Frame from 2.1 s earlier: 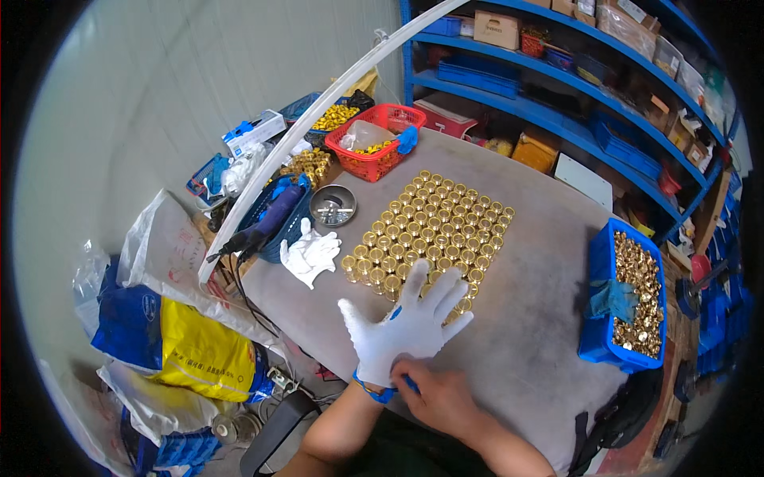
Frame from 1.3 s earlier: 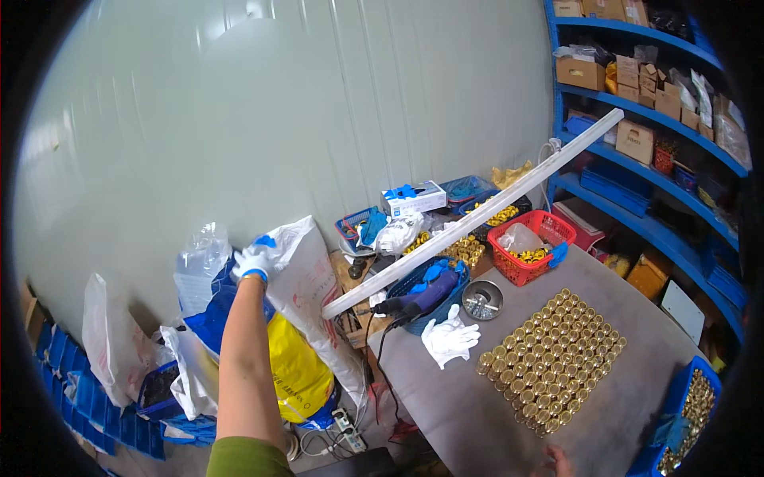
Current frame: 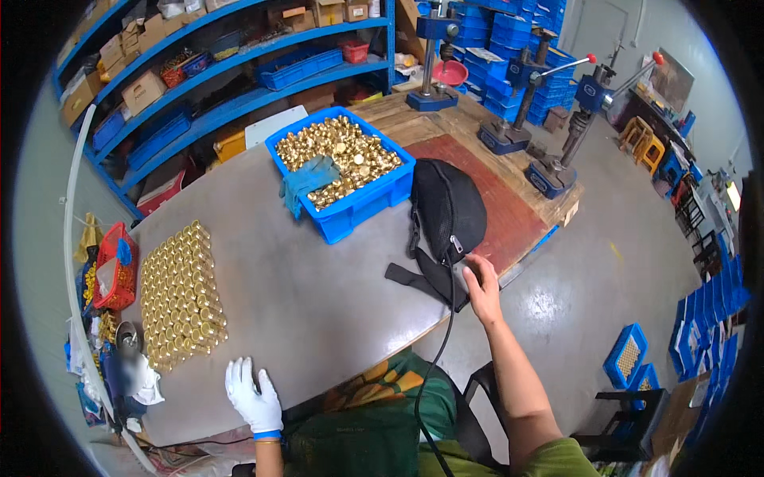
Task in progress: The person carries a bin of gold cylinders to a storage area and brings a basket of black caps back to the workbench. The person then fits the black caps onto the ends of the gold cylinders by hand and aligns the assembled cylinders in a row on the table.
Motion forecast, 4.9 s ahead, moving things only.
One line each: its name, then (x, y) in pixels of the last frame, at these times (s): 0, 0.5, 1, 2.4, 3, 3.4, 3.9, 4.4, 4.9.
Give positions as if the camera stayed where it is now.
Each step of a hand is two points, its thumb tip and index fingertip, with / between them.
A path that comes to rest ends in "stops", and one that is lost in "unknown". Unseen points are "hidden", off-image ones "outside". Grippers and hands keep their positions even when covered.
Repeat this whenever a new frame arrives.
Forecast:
black waist bag: (448, 212) (448, 212) (448, 212) (452, 210) (459, 151) (445, 64) hidden hidden hidden
left hand: (262, 376)/(248, 362) (263, 375)/(252, 363) (257, 390)/(247, 369) (259, 399)/(246, 376) (277, 378)/(282, 373) (519, 88)/(506, 76) (404, 62)/(387, 70) (450, 233)/(435, 242) (310, 235)/(310, 248)
right hand: (465, 272)/(468, 259) (460, 275)/(466, 257) (458, 280)/(466, 265) (431, 255)/(433, 234) (499, 98)/(506, 111) outside unknown

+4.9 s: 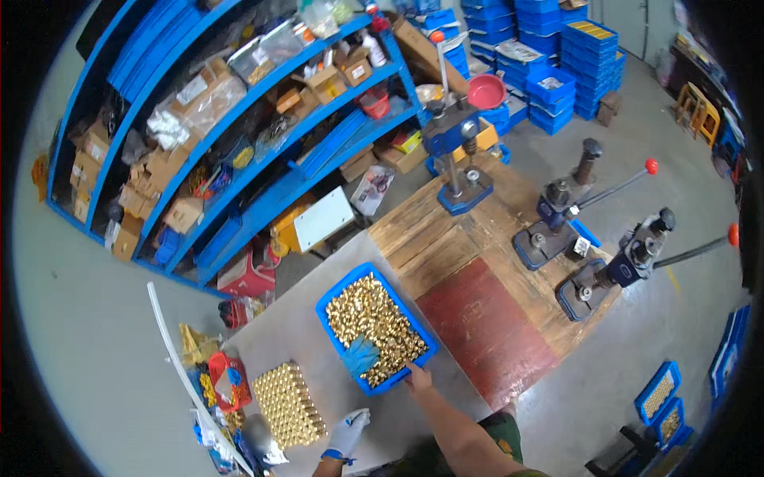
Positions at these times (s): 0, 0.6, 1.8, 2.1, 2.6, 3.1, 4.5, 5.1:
blue bin of gold metal parts: (375, 328) (469, 392) (684, 396) hidden hidden hidden (680, 426) (665, 421)
left hand: (364, 414)/(367, 410) (401, 380)/(384, 371) (697, 335)/(685, 344) unknown
right hand: (406, 361)/(409, 363) (526, 390)/(529, 399) (666, 430)/(646, 439) (682, 433)/(672, 434) unknown

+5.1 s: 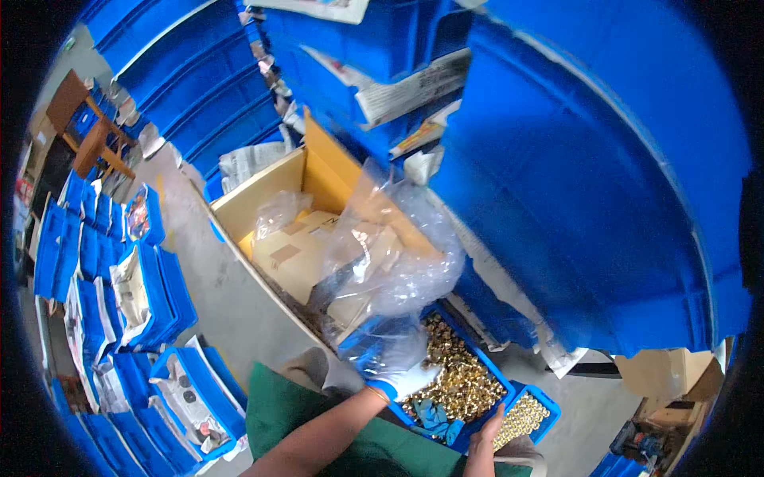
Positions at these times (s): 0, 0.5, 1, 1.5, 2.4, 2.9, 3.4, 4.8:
blue bin of gold metal parts: (448, 379) (448, 386) (444, 387) (423, 387) (423, 387) (423, 387) (423, 387) hidden
empty blue plastic bin: hidden hidden hidden hidden hidden hidden (456, 434) outside
left hand: (435, 366)/(420, 332) (442, 434)/(433, 431) (465, 453)/(453, 449) (411, 457)/(416, 440) unknown
right hand: (503, 404)/(488, 397) (511, 399)/(494, 390) (497, 399)/(484, 397) (445, 446)/(437, 442) unknown

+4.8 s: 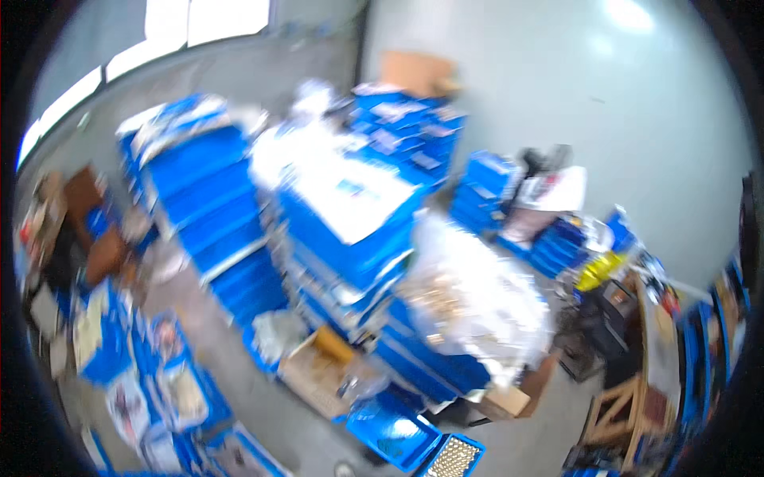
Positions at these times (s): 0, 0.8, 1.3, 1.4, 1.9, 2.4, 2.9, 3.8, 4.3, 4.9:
blue basket of black caps: hidden (574, 229) (574, 229) (574, 229) (574, 229) (574, 229) (574, 229) (565, 231) (578, 240) (645, 298)
left hand: outside outside (633, 400)/(627, 397) (636, 385)/(631, 382) (645, 333)/(640, 331) (626, 285)/(622, 287) (592, 266)/(584, 269) (548, 242)/(544, 247) (549, 230)/(543, 245) (609, 274)/(606, 287)

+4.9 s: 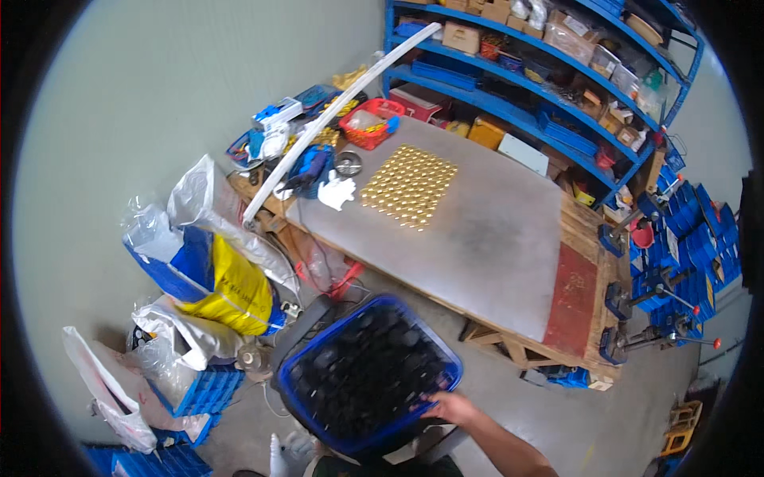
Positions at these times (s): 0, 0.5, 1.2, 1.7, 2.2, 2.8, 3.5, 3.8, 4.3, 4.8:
blue basket of black caps: (368, 376) (499, 270) (511, 256) stops
left hand: (273, 435)/(300, 431) outside outside outside outside outside outside outside outside outside
right hand: (429, 396)/(421, 388) (518, 311)/(513, 308) (481, 392)/(472, 386) (518, 334)/(517, 338) (676, 372)/(627, 440) unknown

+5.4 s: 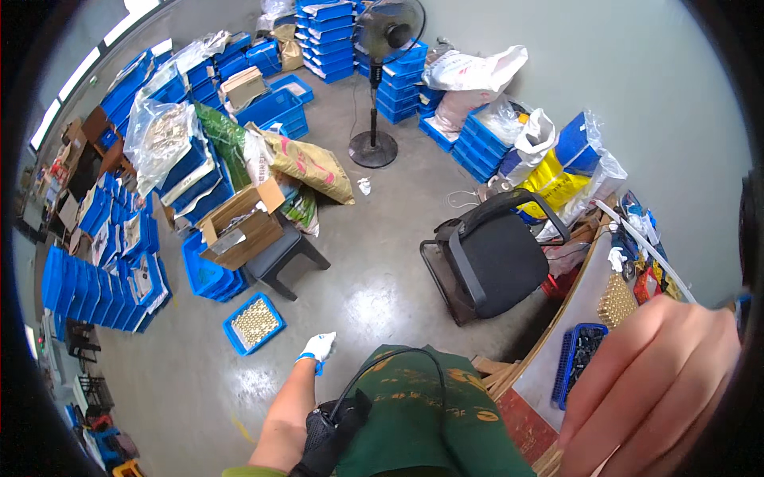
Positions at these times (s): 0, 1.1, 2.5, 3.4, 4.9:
black office chair: (495, 256) (495, 256) (495, 256) (511, 246) hidden
left hand: (335, 334)/(335, 340) (331, 330)/(331, 336) (459, 309)/(448, 307) (550, 251)/(543, 250) (566, 259)/(564, 256)
right hand: (617, 454)/(608, 414) outside (518, 400)/(510, 409) (498, 381)/(481, 382) (465, 323)/(448, 325)

